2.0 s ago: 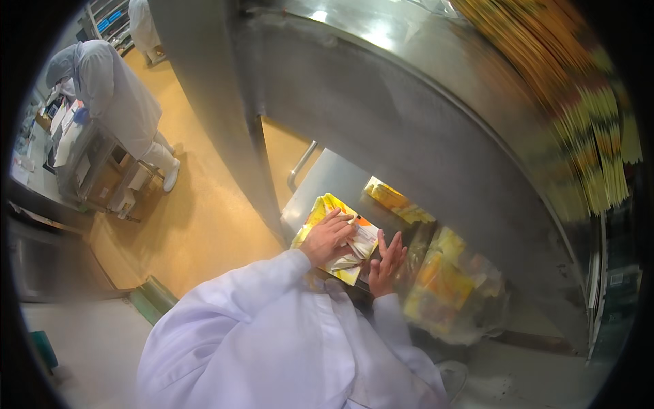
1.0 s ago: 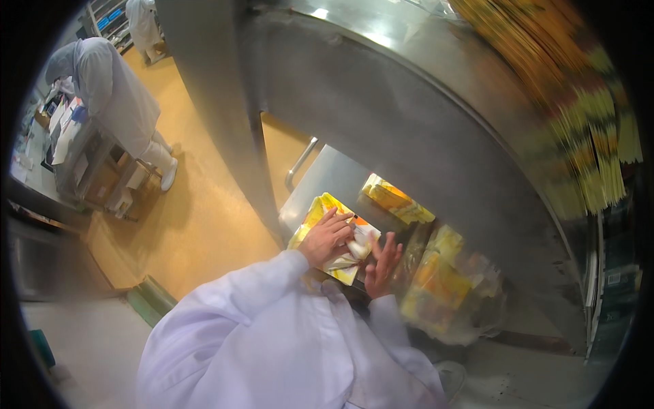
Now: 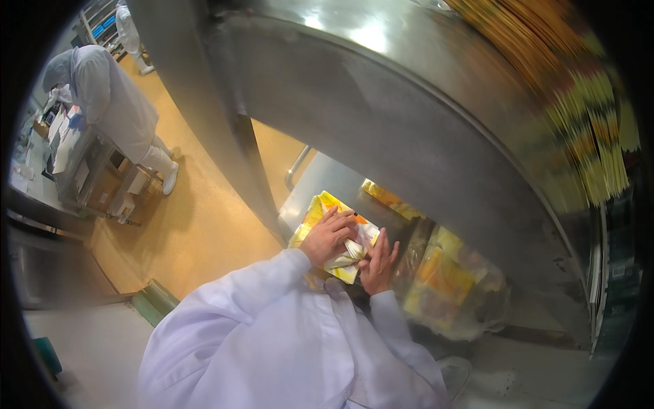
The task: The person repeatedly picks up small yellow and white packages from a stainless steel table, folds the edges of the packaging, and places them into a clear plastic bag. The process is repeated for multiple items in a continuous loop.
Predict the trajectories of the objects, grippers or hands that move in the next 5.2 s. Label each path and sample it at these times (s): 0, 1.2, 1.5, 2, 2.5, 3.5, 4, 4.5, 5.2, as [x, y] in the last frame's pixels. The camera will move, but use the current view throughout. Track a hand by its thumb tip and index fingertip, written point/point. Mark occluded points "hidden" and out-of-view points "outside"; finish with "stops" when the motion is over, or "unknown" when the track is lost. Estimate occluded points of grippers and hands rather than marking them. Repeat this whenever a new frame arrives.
left hand: [346, 248]/[351, 238] [348, 246]/[350, 236] [347, 248]/[349, 236] [346, 248]/[351, 235] [347, 247]/[353, 236] [345, 245]/[349, 236] [346, 247]/[353, 235] [348, 247]/[355, 232] [366, 224]/[365, 216]
right hand: [362, 261]/[384, 233] [361, 268]/[381, 236] [367, 261]/[389, 234] [369, 261]/[391, 233] [359, 263]/[384, 234] [362, 256]/[389, 230] [355, 271]/[377, 238] [367, 262]/[389, 232] [348, 260]/[381, 227]

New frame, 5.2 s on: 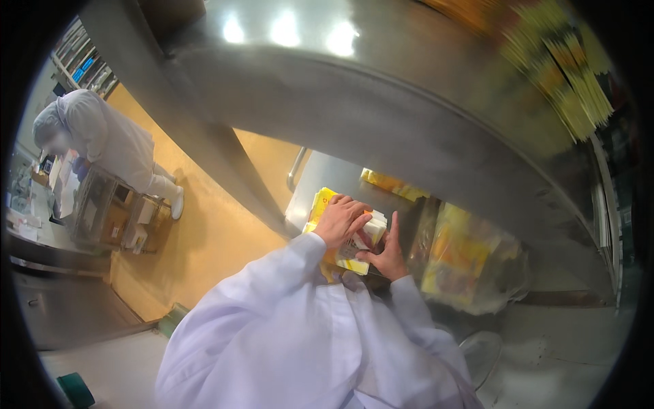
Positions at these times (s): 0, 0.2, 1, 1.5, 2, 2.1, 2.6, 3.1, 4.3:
left hand: [369, 218]/[367, 209] [375, 223]/[374, 204] [339, 267]/[350, 252] [359, 243]/[353, 235] [363, 251]/[357, 224] [361, 254]/[357, 227] [360, 251]/[360, 220] [361, 250]/[357, 226] [358, 247]/[353, 226]
right hand: [358, 254]/[386, 218] [360, 240]/[368, 225] [364, 251]/[361, 239] [364, 263]/[366, 238] [365, 257]/[384, 224] [371, 250]/[393, 221] [365, 266]/[376, 232] [371, 255]/[385, 226] [360, 257]/[376, 229]

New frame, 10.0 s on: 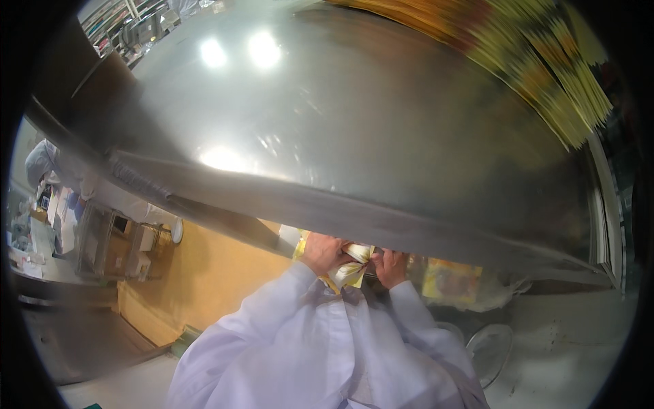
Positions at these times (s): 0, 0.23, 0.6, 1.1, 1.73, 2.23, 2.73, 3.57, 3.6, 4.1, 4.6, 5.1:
stack of yellow and white pouches: [337, 257] [337, 259] [337, 260] [337, 257] [336, 257] [336, 252] [339, 247] [340, 250] [339, 251] [336, 252] [338, 244] [339, 252]
left hand: [353, 258]/[351, 242] [354, 258]/[351, 238] [352, 262]/[350, 238] [351, 260]/[350, 238] [354, 258]/[352, 240] [354, 259]/[349, 238] [354, 259]/[349, 237] [349, 254]/[350, 238] [348, 254]/[350, 238] [344, 255]/[349, 241] stops
right hand: [371, 257]/[380, 241] [362, 270]/[369, 247] [365, 265]/[372, 244] [366, 263]/[370, 245] [368, 262]/[376, 238] [361, 265]/[371, 240] [366, 262]/[384, 231] [359, 259]/[374, 231] [358, 260]/[371, 232] [353, 271]/[375, 237] [361, 254]/[383, 226] [364, 257]/[386, 230]

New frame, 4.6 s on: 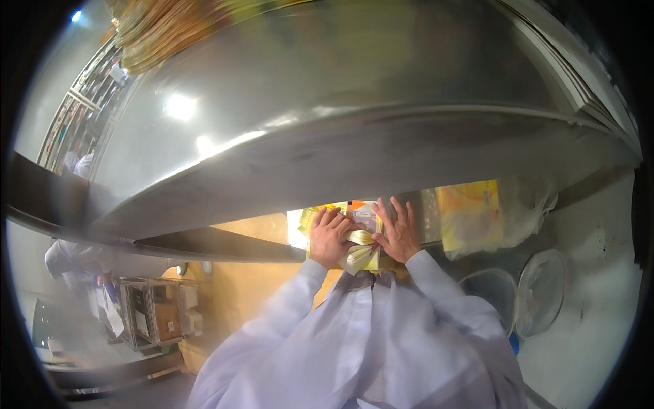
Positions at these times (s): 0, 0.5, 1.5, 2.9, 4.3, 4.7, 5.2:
stack of yellow and white pouches: [345, 234] [350, 242] [351, 259] [353, 247] stops
right hand: [371, 235]/[382, 200] [374, 237]/[386, 202] [369, 252]/[376, 228] [375, 239]/[383, 211] [369, 257]/[373, 220] [368, 257]/[372, 223] [376, 238]/[385, 208]

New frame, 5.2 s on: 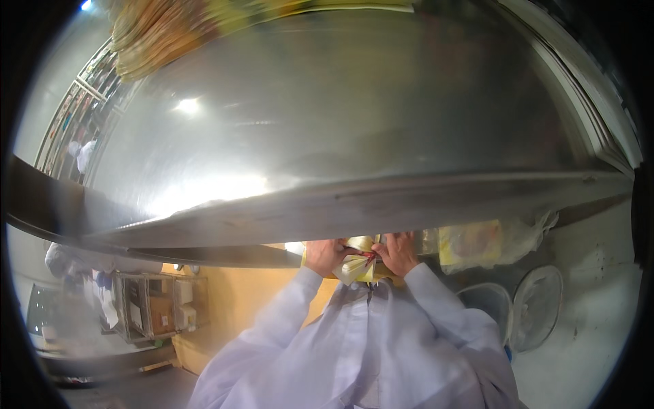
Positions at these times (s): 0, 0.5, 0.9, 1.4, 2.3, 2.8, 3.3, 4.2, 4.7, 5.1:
stack of yellow and white pouches: [346, 255] [346, 257] [345, 257] [346, 258] [346, 266] [347, 269] [348, 265] [353, 220] [363, 209] [336, 214]
left hand: [351, 250]/[349, 235] [348, 250]/[348, 233] [347, 248]/[348, 235] [350, 248]/[347, 234] [351, 254]/[343, 233] [346, 249]/[342, 234] [351, 252]/[343, 233] [329, 230]/[318, 217] [332, 227]/[321, 213] [335, 247]/[305, 231]
right hand: [371, 247]/[383, 217] [364, 263]/[372, 225] [362, 265]/[371, 227] [371, 247]/[381, 221] [362, 263]/[369, 240] [361, 265]/[367, 242] [366, 249]/[376, 234] [378, 231]/[402, 196] [381, 224]/[386, 210] [357, 206]/[357, 194]

